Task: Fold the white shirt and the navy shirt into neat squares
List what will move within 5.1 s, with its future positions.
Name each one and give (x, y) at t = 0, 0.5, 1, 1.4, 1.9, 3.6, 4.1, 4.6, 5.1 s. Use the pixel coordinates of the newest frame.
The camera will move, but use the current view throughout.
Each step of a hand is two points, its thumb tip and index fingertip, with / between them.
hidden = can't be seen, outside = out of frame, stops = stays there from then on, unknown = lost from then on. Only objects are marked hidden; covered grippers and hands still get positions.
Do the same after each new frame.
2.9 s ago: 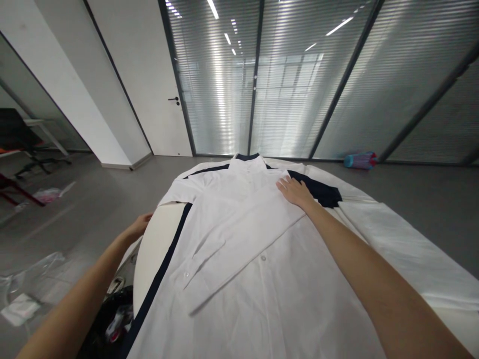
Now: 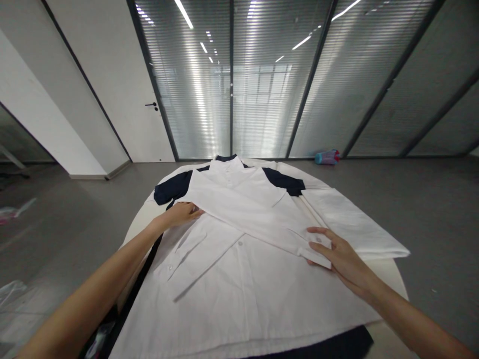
left hand: (203, 213)/(194, 216) (193, 183)/(193, 183) (206, 192)/(203, 182) (211, 192)/(210, 183) (224, 196)/(222, 186) (219, 160)/(217, 159) (219, 165)/(217, 164) (218, 175)/(218, 174) (220, 179)/(218, 180)
right hand: (306, 241)/(305, 230) (311, 239)/(308, 231) (311, 250)/(308, 244) (313, 256)/(313, 248) (267, 265)/(265, 229) (276, 266)/(268, 235) (262, 198)/(258, 191) (241, 156)/(240, 160) (243, 176)/(240, 175)

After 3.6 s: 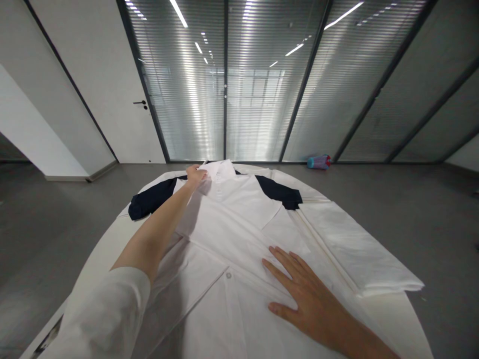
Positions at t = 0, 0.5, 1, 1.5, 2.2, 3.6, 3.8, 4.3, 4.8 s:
white shirt: (231, 264) (231, 266) (229, 264) (230, 267) (231, 270) (225, 272) (221, 269) (212, 271) (206, 276)
left hand: (208, 166)/(206, 165) (208, 172)/(206, 171) (206, 184)/(207, 182) (209, 189)/(207, 189) (220, 192)/(221, 186) outside outside outside outside
right hand: (271, 304)/(262, 262) (254, 217)/(250, 207) (232, 163)/(231, 167) (234, 185)/(231, 184) (239, 169)/(237, 174) (262, 181)/(268, 186) (255, 182)/(263, 183) (241, 170)/(241, 167) (224, 183)/(224, 180)

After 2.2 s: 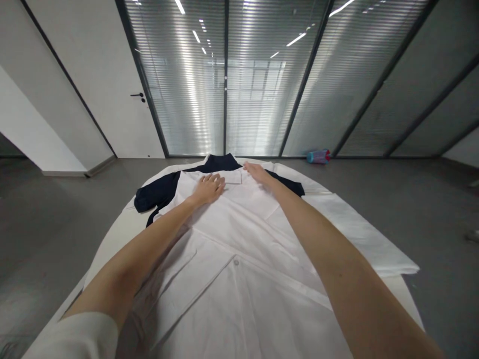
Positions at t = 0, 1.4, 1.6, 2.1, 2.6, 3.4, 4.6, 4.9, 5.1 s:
white shirt: (236, 259) (232, 260) (228, 257) (220, 259) (214, 264) (209, 262) (208, 260) (210, 257) (206, 257)
left hand: (225, 185)/(225, 179) (342, 351)/(321, 354) outside outside outside outside outside (269, 332)/(266, 308) (287, 358)/(290, 296)
right hand: (244, 162)/(241, 167) (266, 174)/(272, 179) (259, 176)/(266, 176) (245, 163)/(245, 161) (228, 176)/(227, 174) (226, 174)/(229, 172) (214, 175)/(219, 171) stops

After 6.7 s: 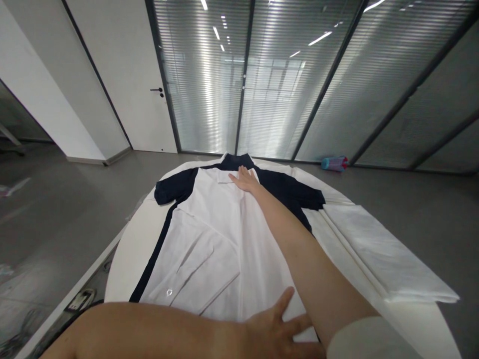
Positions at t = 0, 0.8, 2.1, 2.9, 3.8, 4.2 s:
white shirt: (226, 255) (226, 257) (225, 268) (226, 269) (228, 282) (227, 290)
left hand: outside outside outside outside outside/(125, 338) outside
right hand: (229, 173)/(239, 167) (237, 178)/(241, 171) (265, 245)/(256, 232) stops

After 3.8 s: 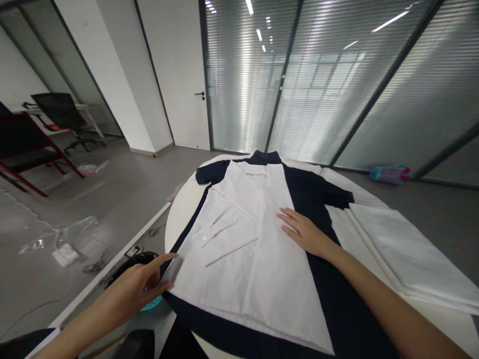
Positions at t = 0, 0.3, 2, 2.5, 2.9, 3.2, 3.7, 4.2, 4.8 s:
white shirt: (247, 244) (246, 245) (259, 246) (258, 243) (257, 243) (266, 238) (265, 236) (273, 243) (271, 247)
left hand: (171, 279)/(177, 258) (169, 273)/(175, 266) (259, 162)/(259, 161) (266, 168)/(264, 169) (269, 170)/(265, 165) (257, 159)/(258, 157) (259, 166)/(258, 160) (292, 295)/(310, 265) (223, 285)/(257, 285)

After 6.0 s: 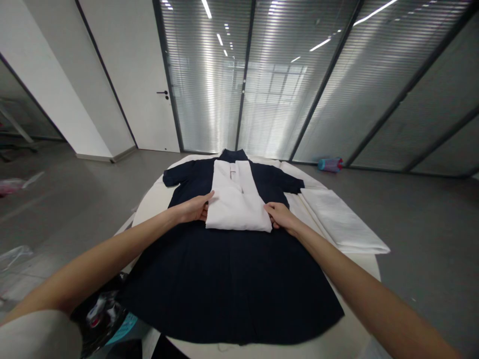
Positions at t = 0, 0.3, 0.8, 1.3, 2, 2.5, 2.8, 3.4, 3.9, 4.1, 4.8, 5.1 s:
white shirt: (237, 199) (237, 199) (236, 199) (234, 198) (237, 203) (238, 210) (238, 208) stops
left hand: (219, 196)/(217, 208) (220, 212)/(217, 205) (219, 211)/(208, 191) (233, 210)/(236, 197) (219, 169)/(225, 166) (227, 172)/(230, 165) (229, 160)/(232, 157) (230, 192)/(231, 188) (236, 186)/(238, 181) (229, 185)/(227, 180) (219, 226)/(221, 214) (226, 208)/(228, 201)
right hand: (264, 207)/(264, 214) (262, 207)/(261, 212) (261, 213)/(262, 205) (235, 209)/(238, 197) (247, 182)/(243, 182) (248, 166)/(243, 158) (245, 165)/(241, 156) (248, 193)/(245, 189) (239, 185)/(238, 178) (249, 185)/(251, 181) (261, 222)/(260, 216) (251, 214)/(250, 203)

